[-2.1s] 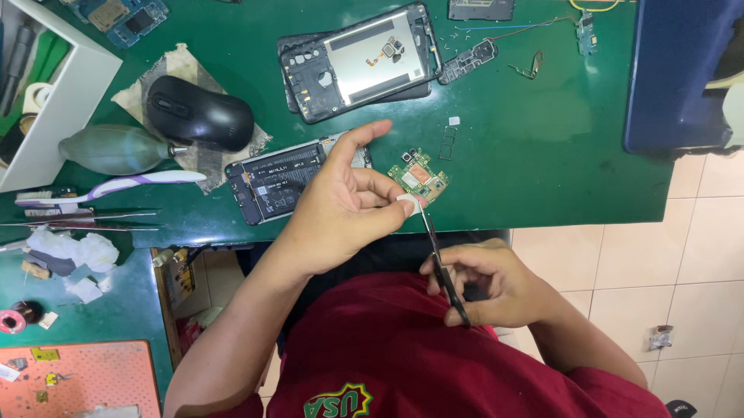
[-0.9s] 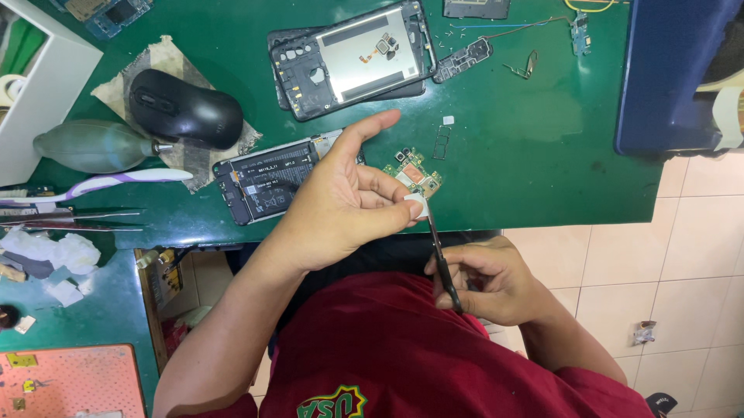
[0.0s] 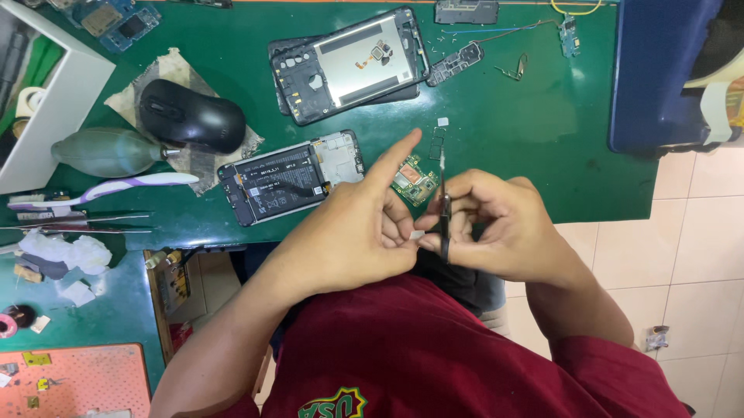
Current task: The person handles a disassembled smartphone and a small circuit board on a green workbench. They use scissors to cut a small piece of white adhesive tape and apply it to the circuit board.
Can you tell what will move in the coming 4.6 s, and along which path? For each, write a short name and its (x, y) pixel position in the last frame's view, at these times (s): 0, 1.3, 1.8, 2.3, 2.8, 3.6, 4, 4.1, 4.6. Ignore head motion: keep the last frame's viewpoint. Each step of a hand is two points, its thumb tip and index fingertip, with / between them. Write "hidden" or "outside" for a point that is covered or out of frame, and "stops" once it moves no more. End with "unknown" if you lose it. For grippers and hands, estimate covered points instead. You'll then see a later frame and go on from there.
black-handled scissors: (444, 204) (427, 251) (429, 259) (431, 256) (432, 254) (530, 170) (519, 171) stops
small piece of white tape: (417, 236) (397, 207) (401, 221) (403, 220) (407, 220) (412, 202) (431, 211) (441, 217) (481, 202)
left hand: (415, 252)/(423, 133) (390, 210)/(389, 205) (402, 231)/(398, 222) (404, 229)/(402, 221) (406, 229)/(404, 221) (398, 227)/(405, 204) (416, 235)/(428, 211) (426, 241)/(435, 218) (412, 191)/(434, 175)
right hand: (422, 245)/(439, 210) (432, 317)/(415, 274) (437, 318)/(423, 289) (435, 310)/(428, 289) (433, 304)/(430, 287) (538, 205)/(553, 204) (513, 204)/(517, 187) (473, 223)/(474, 201) (493, 202)/(487, 203)

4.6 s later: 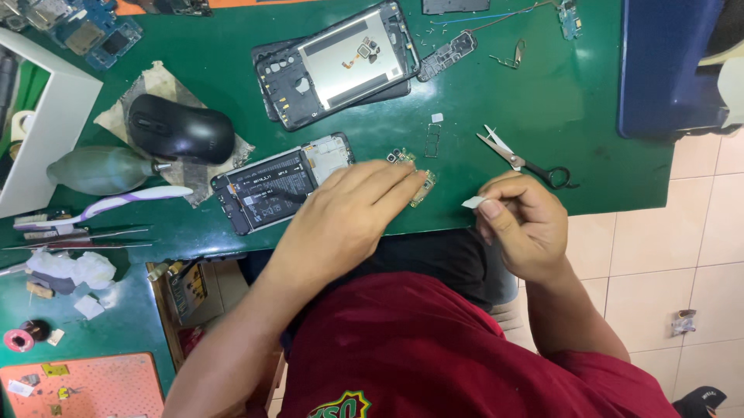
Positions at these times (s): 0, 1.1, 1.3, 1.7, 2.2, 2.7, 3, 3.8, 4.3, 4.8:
small piece of white tape: (473, 202) (424, 203) (423, 211) (419, 228) (400, 230) (403, 228) (404, 228) (416, 230) (407, 205) (408, 227)
small green circuit board with copper shield: (412, 176) (409, 202) (390, 216) (373, 211) (388, 203) (391, 204) (391, 204) (389, 203) (387, 190) (386, 193)
left hand: (397, 196)/(419, 179) (396, 217)/(397, 187) (390, 221)/(388, 177) (384, 215)/(383, 190) (375, 220)/(372, 173) (381, 226)/(376, 173) (380, 226)/(376, 172) (403, 233)/(403, 229) (391, 214)/(398, 200) (380, 220)/(386, 194)
right hand: (486, 202)/(480, 203) (435, 199)/(439, 199) (430, 207)/(437, 207) (422, 224)/(430, 226) (406, 224)/(414, 230) (410, 220)/(419, 228) (411, 222)/(420, 229) (411, 237)/(423, 232) (415, 211)/(423, 203) (418, 226)/(420, 226)

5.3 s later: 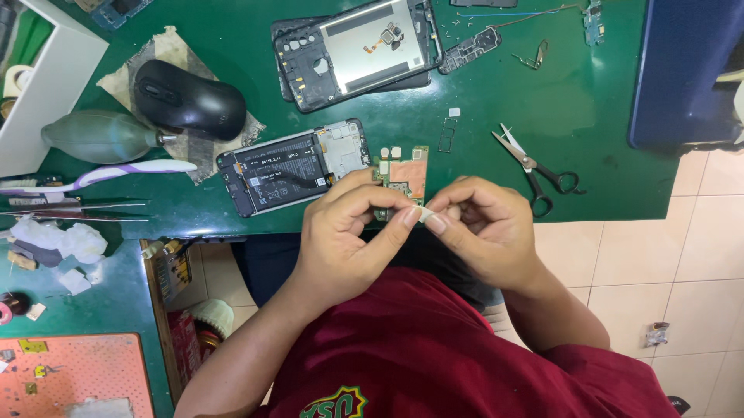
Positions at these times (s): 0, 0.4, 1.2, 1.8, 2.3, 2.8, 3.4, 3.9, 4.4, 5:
black-handled scissors: (531, 166) (531, 166) (531, 166) (531, 166) (531, 166) (531, 166) (531, 166) (536, 165) (537, 183) (446, 242)
small piece of white tape: (424, 214) (424, 221) (425, 224) (422, 214) (436, 211) (443, 223) (436, 231) (428, 207) (430, 195) (441, 185)
small green circuit board with copper shield: (402, 180) (412, 192) (419, 199) (409, 191) (414, 187) (413, 189) (419, 183) stops
left hand: (413, 211)/(411, 204) (394, 214)/(398, 175) (412, 230)/(406, 182) (409, 218)/(392, 178) (408, 212)/(400, 174) (412, 211)/(408, 177) (437, 241)/(429, 182) (422, 212)/(394, 150) (425, 202)/(392, 136) (436, 193)/(400, 123)
right hand: (429, 216)/(434, 213) (435, 221)/(440, 226) (432, 223)/(441, 225) (435, 215)/(439, 206) (445, 214)/(451, 213) (450, 224)/(452, 221) (442, 237)/(447, 231) (549, 212)/(558, 172) (540, 221)/(547, 193) (437, 297)/(425, 249)

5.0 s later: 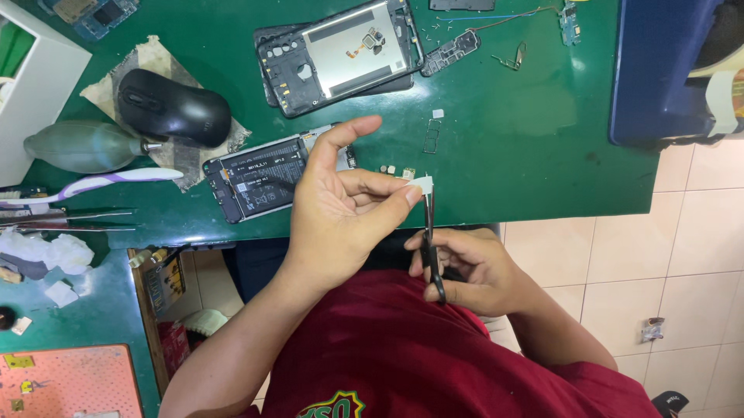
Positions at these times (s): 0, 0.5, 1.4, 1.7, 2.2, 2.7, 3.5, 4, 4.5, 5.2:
black-handled scissors: (430, 242) (430, 240) (428, 238) (461, 223) (472, 218) (547, 195) (450, 248) (448, 252) stops
small piece of white tape: (421, 185) (420, 186) (417, 189) (418, 205) (425, 236) (450, 213) (419, 223) (430, 222) stops
left hand: (415, 192)/(379, 125) (415, 192)/(379, 128) (416, 200)/(381, 139) (416, 211)/(382, 147) (419, 250)/(422, 159) (426, 234)/(401, 149) (413, 228)/(411, 225) (424, 233)/(423, 223) (426, 227)/(424, 217) (423, 233)/(421, 224)
right hand: (423, 296)/(410, 249) (424, 290)/(412, 250) (420, 287)/(413, 260) (450, 291)/(432, 244) (433, 243)/(453, 213) (460, 222)/(491, 199) (451, 319)/(432, 270) (444, 319)/(434, 279) (438, 312)/(433, 275) (438, 311)/(437, 282)

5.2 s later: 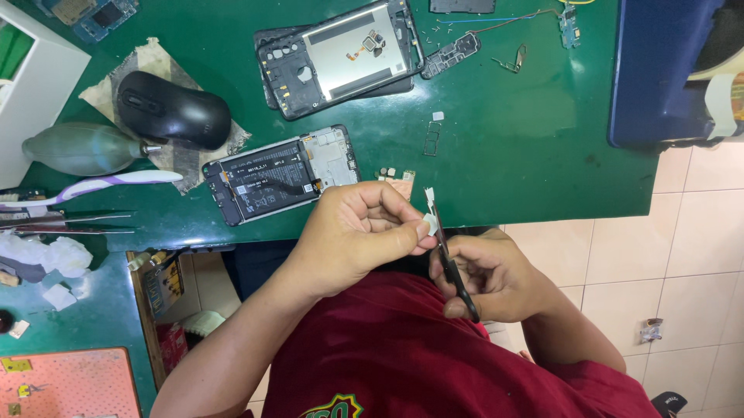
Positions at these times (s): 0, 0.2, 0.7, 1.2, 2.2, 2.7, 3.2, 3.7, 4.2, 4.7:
black-handled scissors: (445, 252) (446, 252) (447, 253) (446, 249) (448, 244) (447, 245) (444, 246) (537, 200) (540, 142) (546, 138)
small piece of white tape: (430, 223) (431, 224) (431, 224) (433, 223) (438, 216) (438, 216) (437, 218) (426, 219) (419, 213) (418, 212)
left hand: (424, 235)/(422, 226) (424, 235)/(422, 227) (424, 234)/(421, 228) (426, 234)/(423, 228) (432, 226)/(430, 225) (436, 229)/(435, 227) (435, 230)/(432, 231) (422, 229)/(415, 227) (412, 224)/(408, 221) (410, 225)/(407, 214)
right hand: (438, 314)/(437, 285) (437, 315)/(436, 284) (437, 313)/(434, 283) (433, 309)/(432, 281) (427, 300)/(428, 274) (428, 300)/(428, 276) (422, 298)/(425, 277) (502, 249)/(498, 202) (539, 185)/(546, 181) (427, 217)/(431, 206)

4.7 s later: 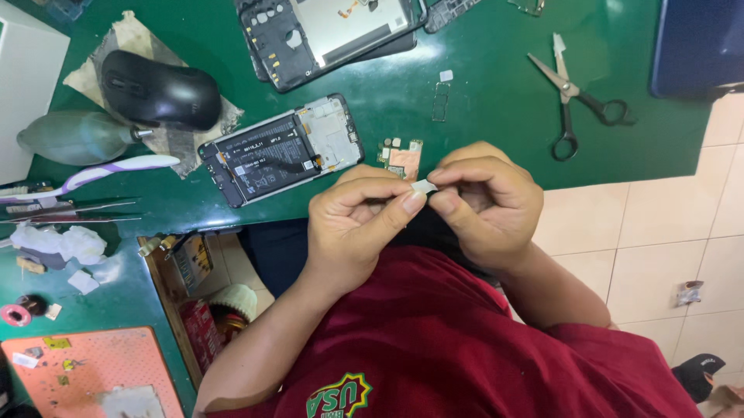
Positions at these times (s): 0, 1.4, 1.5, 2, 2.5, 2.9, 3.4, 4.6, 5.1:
small piece of white tape: (423, 187) (460, 184) (454, 170) (464, 149) (413, 200) (413, 203) (415, 205) (409, 185) (413, 191)
small green circuit board with copper shield: (400, 160) (400, 160) (400, 160) (422, 183) (399, 171) (406, 180) (407, 185) (389, 171) (389, 164)
left hand: (415, 201)/(411, 189) (410, 193)/(386, 136) (409, 194)/(384, 145) (412, 202)/(404, 148) (401, 205)/(393, 136) (406, 213)/(401, 147) (405, 216)/(407, 158) (400, 197)/(384, 148) (395, 196)/(384, 146)
right hand: (433, 192)/(437, 179) (462, 191)/(470, 182) (445, 191)/(464, 169) (447, 179)/(478, 149) (426, 199)/(429, 195) (423, 203)/(431, 201) (425, 208)/(434, 205) (416, 184)/(424, 187) (425, 191)/(431, 190)

